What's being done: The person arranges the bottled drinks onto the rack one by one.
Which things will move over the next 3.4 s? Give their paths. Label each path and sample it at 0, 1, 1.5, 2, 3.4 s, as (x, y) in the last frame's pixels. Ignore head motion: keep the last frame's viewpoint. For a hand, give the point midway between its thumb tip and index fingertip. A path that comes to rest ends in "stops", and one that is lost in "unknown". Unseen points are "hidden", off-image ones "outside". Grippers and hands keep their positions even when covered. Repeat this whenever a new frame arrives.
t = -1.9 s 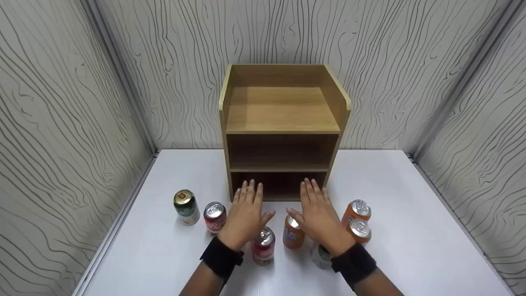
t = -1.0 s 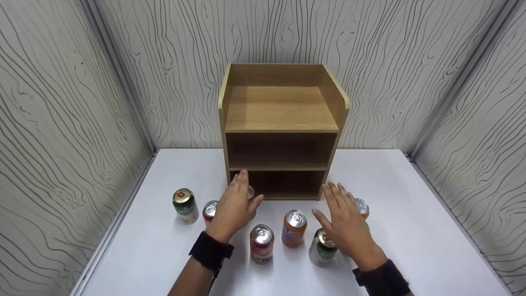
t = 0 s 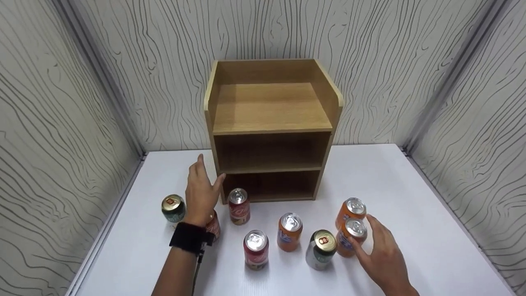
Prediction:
orange Fanta can: (351, 238) (351, 237) (352, 228) (340, 194) (262, 83)
right hand: (364, 234) (357, 234) (358, 223) (349, 191) (268, 74)

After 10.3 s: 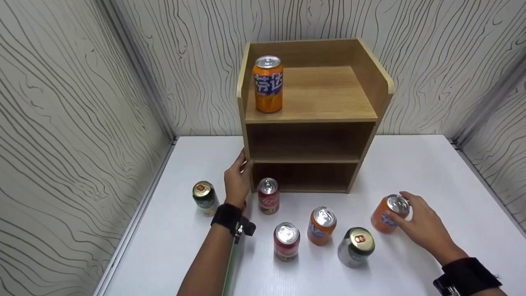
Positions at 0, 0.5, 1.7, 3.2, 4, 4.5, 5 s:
orange Fanta can: (390, 214) (389, 214) (388, 214) (382, 188) (381, 150) (374, 130) (365, 107)
right hand: (399, 209) (397, 212) (395, 212) (391, 185) (392, 144) (384, 122) (373, 98)

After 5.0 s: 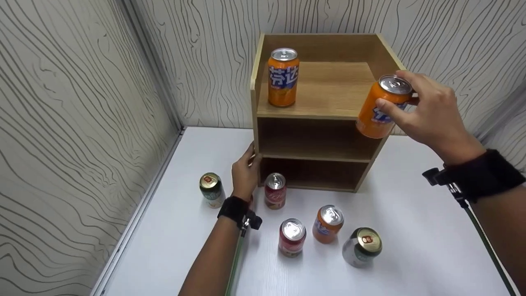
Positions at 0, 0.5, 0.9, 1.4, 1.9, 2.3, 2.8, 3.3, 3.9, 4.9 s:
orange Fanta can: (384, 106) (370, 80) (353, 71) (340, 75) (335, 78) stops
right hand: (392, 96) (378, 67) (360, 57) (347, 59) (342, 64) (341, 65) (340, 68) (343, 67) (359, 75) (400, 121)

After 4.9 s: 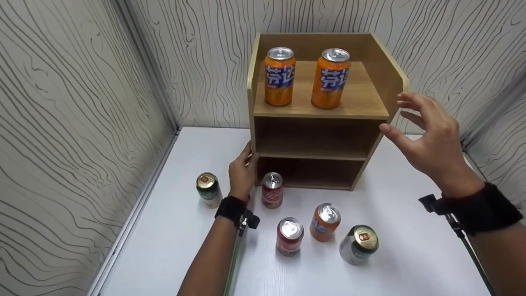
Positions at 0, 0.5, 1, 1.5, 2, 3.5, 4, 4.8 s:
green and white can with gold top: (358, 244) (358, 244) (358, 244) (358, 244) (358, 244) (359, 244) (359, 243) (364, 214)
right hand: (395, 119) (397, 156) (399, 179) (398, 198) (387, 218) (362, 250) (362, 249) (368, 219)

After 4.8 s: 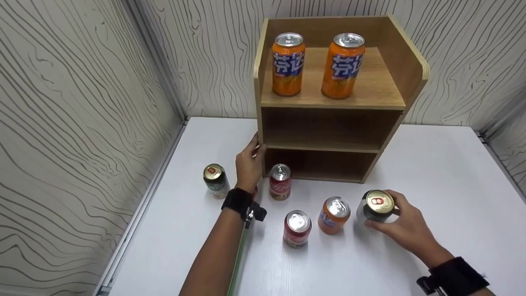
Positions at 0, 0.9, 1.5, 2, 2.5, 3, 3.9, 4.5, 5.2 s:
green and white can with gold top: (375, 209) (359, 167) (333, 146) (310, 134) (291, 131) (283, 127) stops
right hand: (379, 214) (362, 175) (338, 153) (316, 140) (297, 135) (291, 126) (288, 123) (293, 125) (311, 141)

